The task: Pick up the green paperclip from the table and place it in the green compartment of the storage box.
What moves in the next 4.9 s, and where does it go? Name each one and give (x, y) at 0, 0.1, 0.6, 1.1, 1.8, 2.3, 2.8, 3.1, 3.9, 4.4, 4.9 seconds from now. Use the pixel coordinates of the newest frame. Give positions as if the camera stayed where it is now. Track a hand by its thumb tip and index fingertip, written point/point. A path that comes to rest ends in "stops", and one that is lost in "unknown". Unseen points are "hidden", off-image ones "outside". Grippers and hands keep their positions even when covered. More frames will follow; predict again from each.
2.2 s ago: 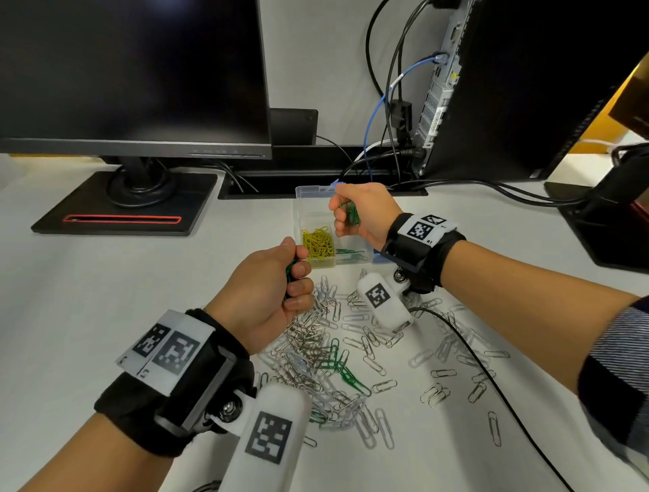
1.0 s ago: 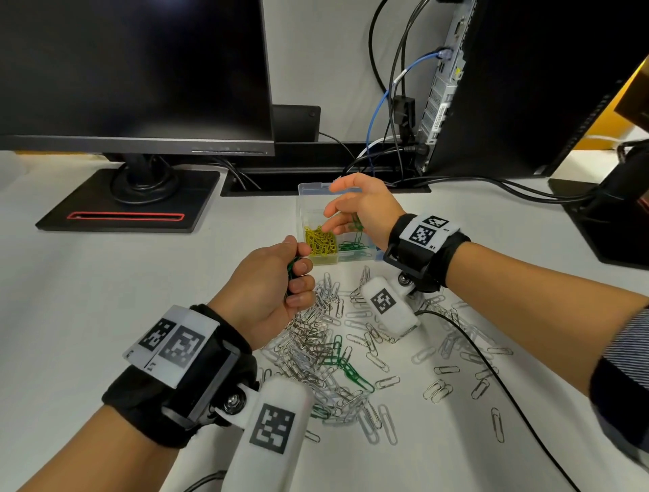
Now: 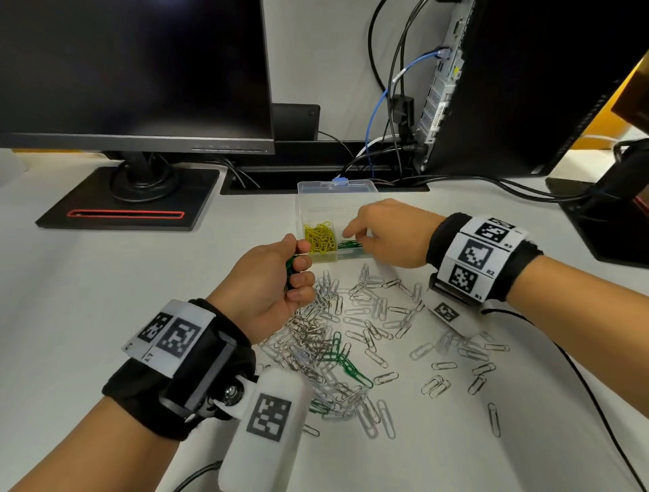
large bunch of green paperclips: (290, 267) (291, 271) (323, 271) (320, 266) (327, 272) (325, 284) (321, 289) (322, 290) (323, 291) stops
silver paperclip: hidden hidden hidden hidden hidden (317, 266) (313, 272) (314, 272) (343, 267) (325, 256) hidden
left hand: (293, 236)/(308, 249) (296, 240)/(312, 248) (314, 247)/(341, 253) (321, 241)/(349, 233) (324, 237)/(360, 241) (322, 229)/(366, 264) (323, 231)/(364, 263) (321, 232)/(364, 271) (320, 237)/(360, 272) (317, 231)/(362, 270) (296, 223)/(354, 259)
right hand: (365, 230)/(344, 235) (365, 212)/(347, 219) (310, 237)/(290, 241) (340, 268)/(321, 266) (342, 261)/(331, 259) (334, 264)/(338, 267) (328, 271)/(332, 275) (327, 272)/(331, 283) (335, 255)/(348, 275) (328, 254)/(330, 254) (303, 268)/(312, 274)

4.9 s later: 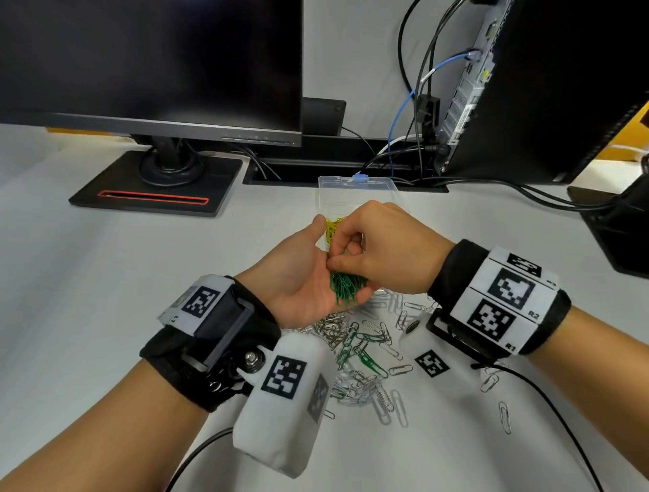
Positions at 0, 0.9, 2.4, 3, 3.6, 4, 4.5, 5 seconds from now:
large bunch of green paperclips: (347, 284) (363, 219) (388, 232) stops
left hand: (321, 214)/(375, 253) (371, 204)/(387, 210) (395, 206)/(400, 204) (395, 202)/(398, 202) (379, 226)/(382, 221) (378, 215)/(381, 220) (374, 225)/(382, 228) (382, 220)/(379, 222)
right hand: (325, 259)/(335, 265) (419, 298)/(420, 309) (444, 295)/(439, 307) (449, 291)/(442, 304) stops

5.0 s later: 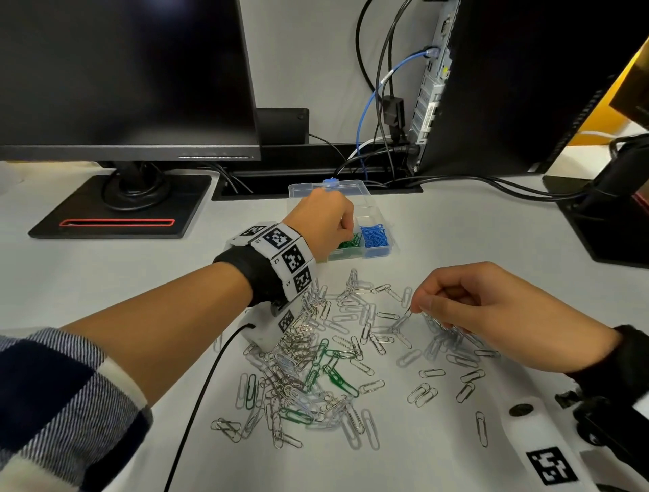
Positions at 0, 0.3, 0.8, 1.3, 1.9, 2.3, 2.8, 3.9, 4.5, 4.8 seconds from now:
left hand: (350, 227)/(348, 230) (344, 233)/(345, 235) (345, 231)/(346, 235) (357, 237)/(359, 240) (338, 221)/(340, 228) (348, 225)/(357, 227) (352, 231)/(352, 232) (326, 335)/(327, 331) (325, 347)/(314, 334) (314, 318)/(306, 325)
right hand: (417, 300)/(411, 314) (415, 301)/(409, 315) (416, 303)/(409, 317) (415, 302)/(408, 316) (417, 304)/(408, 319) (417, 301)/(409, 316) (418, 302)/(410, 317) (321, 351)/(333, 347) (329, 351)/(335, 347) (336, 340)/(338, 343)

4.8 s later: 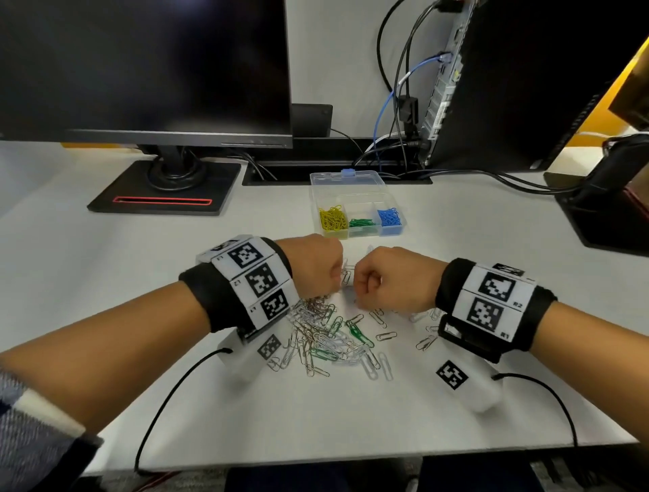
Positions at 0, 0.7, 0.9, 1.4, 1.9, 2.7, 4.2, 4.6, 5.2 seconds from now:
few green paperclips: (359, 333) (359, 333) (359, 333) (355, 328) (377, 288) (440, 290) (435, 313) (481, 303) (402, 280)
left hand: (338, 280)/(332, 286) (314, 291)/(318, 288) (334, 308)/(333, 306) (327, 300)/(324, 308) (334, 282)/(332, 275) (353, 296)/(347, 282) (288, 323)/(287, 324) (274, 263)/(254, 262) (303, 270)/(275, 276)
right hand: (357, 298)/(359, 299) (411, 299)/(419, 295) (413, 310)/(392, 314) (353, 325)/(365, 325) (377, 294)/(402, 303) (432, 284)/(436, 284) (409, 306)/(450, 303) (457, 290)/(464, 300) (436, 289)/(417, 286)

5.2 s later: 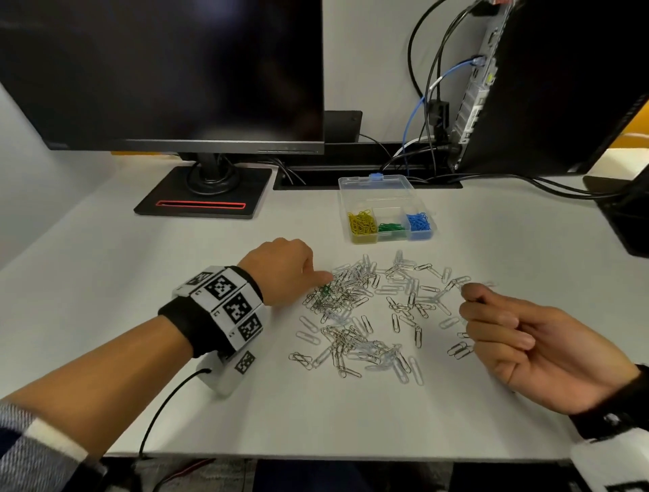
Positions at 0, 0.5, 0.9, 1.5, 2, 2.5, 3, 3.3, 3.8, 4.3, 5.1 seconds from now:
few green paperclips: (435, 285) (382, 269) (365, 274) (351, 276) (364, 272) (395, 259) (430, 261) (457, 246) (442, 237) (444, 235) (450, 240)
few green paperclips: hidden hidden hidden (292, 246) (304, 251) (308, 252) (312, 255) (304, 253) (309, 255) (351, 246) (354, 249)
left hand: (334, 273)/(307, 278) (324, 271)/(307, 277) (296, 221)/(287, 228) (301, 233)/(310, 226) (301, 223)/(325, 231) (306, 224)/(332, 234) (308, 232)/(340, 237) (314, 243)/(326, 234) (315, 241)/(334, 235) (353, 242)/(377, 226) (354, 244)/(378, 229)
right hand: (469, 295)/(451, 292) (352, 283)/(349, 288) (350, 290)/(350, 294) (340, 296)/(339, 298) (346, 290)/(350, 291) (384, 251)/(399, 255) (408, 247)/(415, 249) (441, 237)/(433, 234) (433, 224)/(413, 226) (438, 229)/(419, 220) (432, 226)/(422, 223)

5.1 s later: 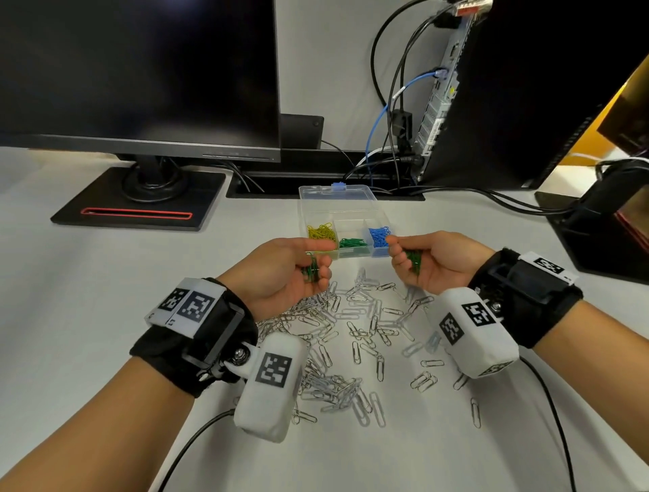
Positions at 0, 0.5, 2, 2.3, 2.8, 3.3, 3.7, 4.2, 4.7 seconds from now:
few green paperclips: (414, 260) hidden (401, 251) (387, 251) (390, 253) (394, 249) (389, 239) (380, 238) (375, 231)
few green paperclips: (311, 270) (312, 271) hidden (347, 242) (363, 241) (366, 245) (368, 248) hidden hidden
left hand: (312, 264)/(338, 248) (313, 266)/(338, 248) (330, 239)/(345, 257) (377, 237)/(366, 241) (389, 240)/(366, 259) (399, 255)/(382, 264) (390, 240)/(384, 263) (374, 244)/(378, 267) (367, 228)/(378, 244)
right hand: (395, 243)/(385, 241) (405, 243)/(373, 248) (378, 243)/(365, 239) (380, 244)/(355, 239) (384, 234)/(374, 220) (394, 237)/(385, 219) (397, 234)/(372, 217) (386, 232)/(364, 226) (380, 234)/(352, 235)

